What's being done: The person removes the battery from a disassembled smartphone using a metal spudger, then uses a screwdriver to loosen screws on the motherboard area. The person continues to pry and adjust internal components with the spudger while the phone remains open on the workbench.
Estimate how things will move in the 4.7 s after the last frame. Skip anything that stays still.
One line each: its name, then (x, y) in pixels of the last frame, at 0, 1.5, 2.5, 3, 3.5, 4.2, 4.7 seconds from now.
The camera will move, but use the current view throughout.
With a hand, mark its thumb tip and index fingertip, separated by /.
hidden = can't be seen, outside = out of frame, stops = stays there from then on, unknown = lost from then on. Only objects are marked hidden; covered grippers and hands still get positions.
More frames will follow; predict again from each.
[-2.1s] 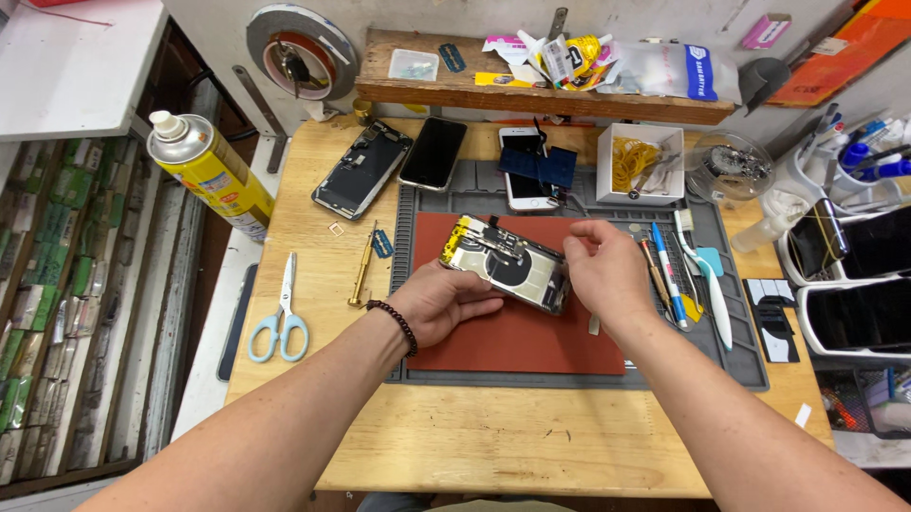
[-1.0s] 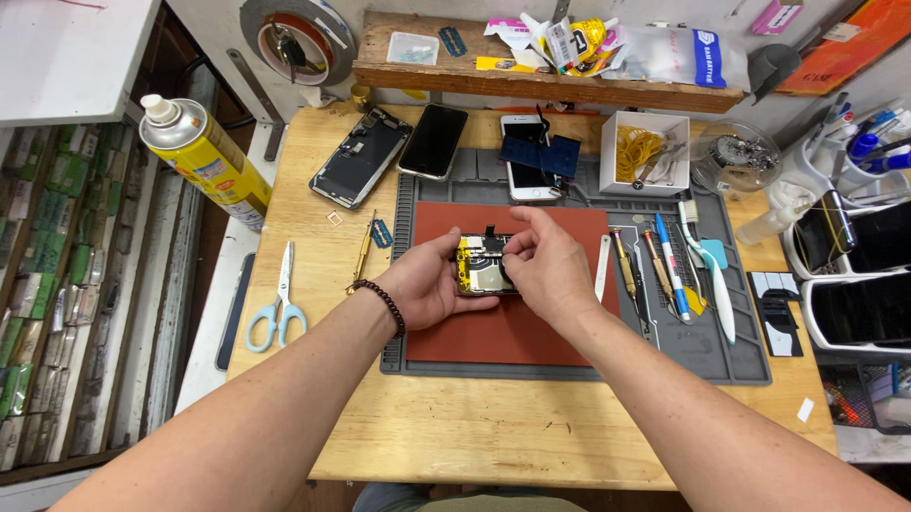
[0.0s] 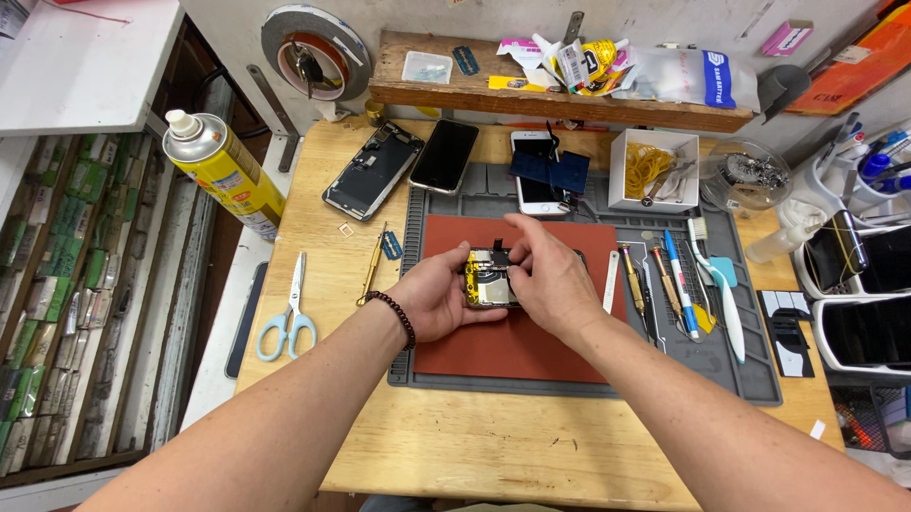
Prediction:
right hand: (514, 272)/(509, 222) (502, 272)/(496, 219) (504, 258)/(491, 216) (507, 281)/(489, 219) (535, 259)/(530, 223) (517, 259)/(484, 195) (508, 266)/(464, 205)

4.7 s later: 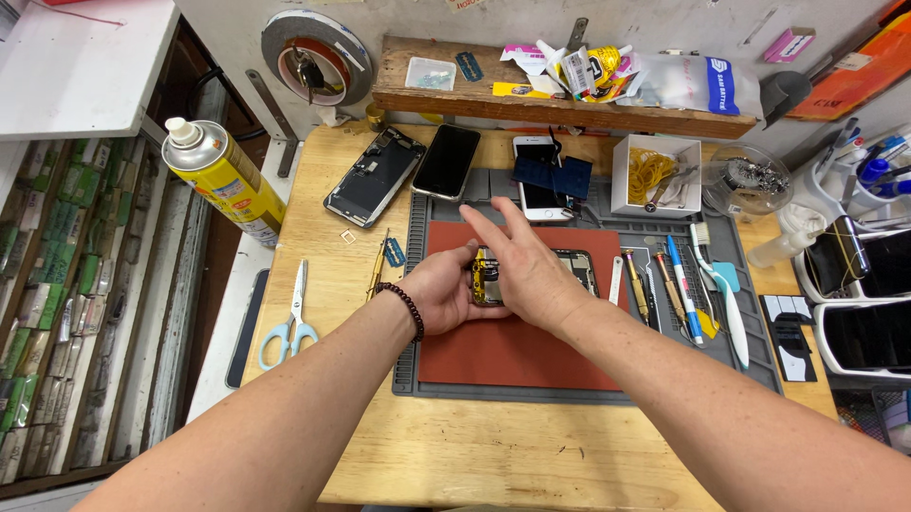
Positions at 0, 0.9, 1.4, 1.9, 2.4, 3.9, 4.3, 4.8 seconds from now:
right hand: (510, 271)/(465, 210) (526, 262)/(528, 222) (512, 271)/(504, 219) (510, 272)/(500, 224) (498, 266)/(495, 223) (502, 253)/(500, 247) (502, 259)/(509, 254) (498, 264)/(512, 259)

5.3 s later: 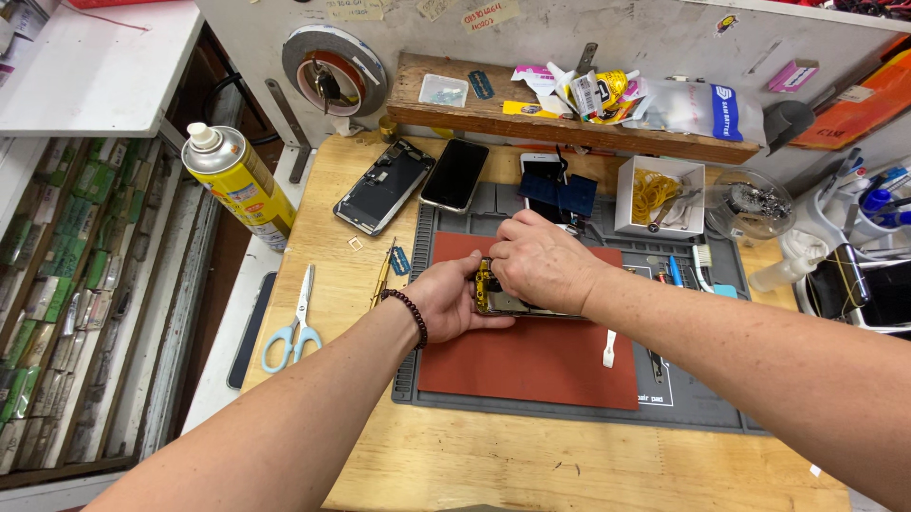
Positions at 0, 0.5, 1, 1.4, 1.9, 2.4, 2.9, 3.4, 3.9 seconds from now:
left hand: (475, 249)/(508, 266) (472, 249)/(506, 269) (466, 232)/(508, 261) (504, 283)/(515, 272) (494, 278)/(510, 271) (484, 274)/(500, 266) (493, 271)/(503, 273) (483, 274)/(475, 272) (482, 292)/(471, 293)
right hand: (503, 283)/(513, 277) (566, 224)/(564, 221) (574, 286)/(555, 288) (556, 301)/(556, 302) (545, 297)/(538, 303) (535, 295)/(527, 306) (539, 309)/(536, 324) (595, 312)/(603, 311) (653, 331)/(675, 332)

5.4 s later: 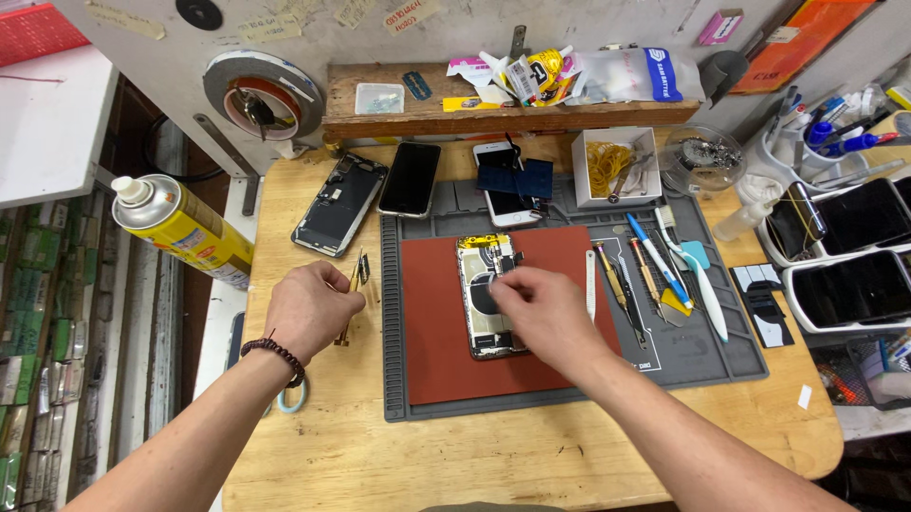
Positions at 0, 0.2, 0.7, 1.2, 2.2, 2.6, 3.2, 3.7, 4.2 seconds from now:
all-gold precision screwdriver: (350, 292) (373, 301) (355, 309) (405, 294) (570, 220) (567, 251) (567, 247) (562, 254) (565, 271)
left hand: (356, 298)/(344, 295) (376, 312)/(363, 305) (366, 304)/(365, 304) (387, 262)/(389, 276) (378, 275)/(375, 283) (364, 303)/(356, 301) (464, 305)/(456, 293) (474, 303)/(464, 294) (473, 304)/(462, 292)
right hand: (491, 287)/(491, 291) (400, 275)/(408, 284) (392, 278)/(394, 281) (428, 314)/(425, 307) (598, 219)/(598, 225) (575, 226)/(575, 234) (570, 237)/(573, 220) (567, 245)/(567, 220) (569, 261)/(566, 237)

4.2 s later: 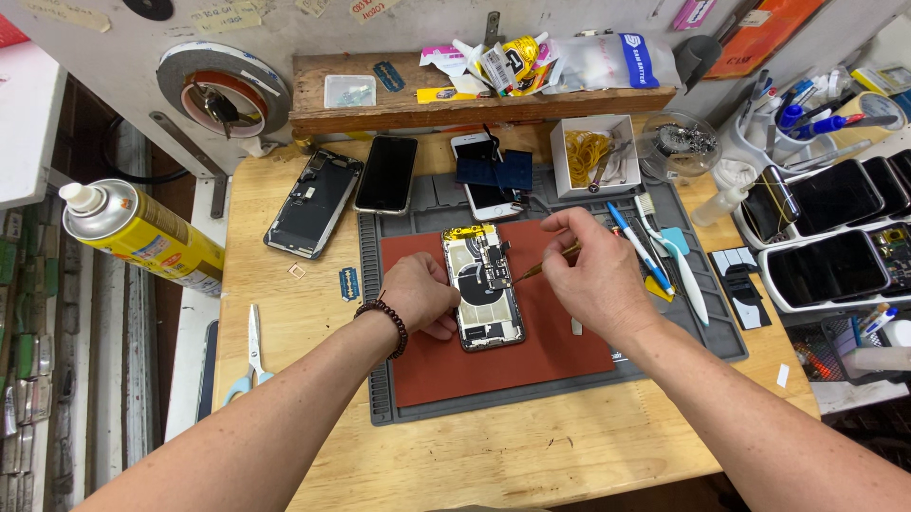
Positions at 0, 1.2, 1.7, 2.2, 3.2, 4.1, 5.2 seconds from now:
all-gold precision screwdriver: (548, 263) (548, 257) (515, 278) (495, 291) (350, 269) stops
copper precision screwdriver: (624, 259) (624, 259) (624, 259) (624, 259) (624, 259) (623, 246) (596, 237)
left hand: (457, 299)/(446, 287) (458, 297)/(447, 286) (459, 298)/(441, 292) (468, 313)/(471, 302) (365, 292)/(350, 303) (368, 295)/(343, 282) (581, 242)/(576, 232)
right hand: (552, 251)/(548, 227) (552, 235)/(556, 232) (519, 260)/(519, 255) (495, 272)/(496, 271) (563, 263)/(555, 261) (624, 259)/(630, 255) (571, 257)/(579, 251)

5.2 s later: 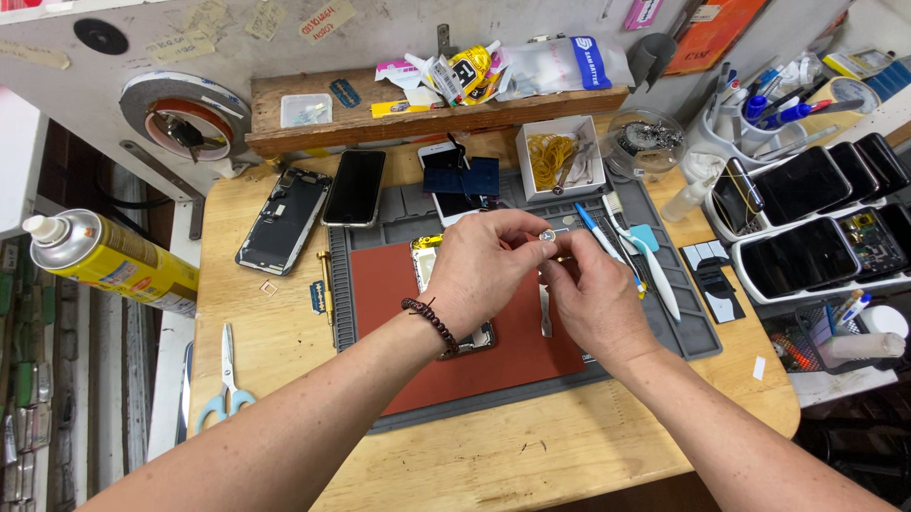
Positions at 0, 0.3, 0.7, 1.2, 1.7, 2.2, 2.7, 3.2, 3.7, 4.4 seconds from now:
gold screwdriver with purple cap: (562, 265) (562, 265) (562, 265) (589, 221) (517, 263) (517, 272) (513, 283) (511, 298) (519, 269) (504, 258)
copper precision screwdriver: (548, 239) (549, 244) (574, 245) (583, 251) (595, 259) stops
left hand: (550, 243)/(546, 234) (532, 247)/(516, 221) (408, 289)/(410, 291) (412, 296)/(415, 300) (458, 350)/(421, 261) (461, 367)/(418, 276) (459, 364)/(420, 271) (459, 363)/(427, 271) (475, 361)/(429, 267) (476, 359)/(421, 268)
right hand: (544, 259)/(552, 253) (562, 251)/(576, 245) (571, 266)/(581, 260) (590, 235)/(606, 233) (516, 258)/(517, 263) (512, 265)/(512, 267) (509, 268)/(507, 270) (516, 270)/(514, 270) (531, 249)/(539, 241) (512, 240)/(518, 216)

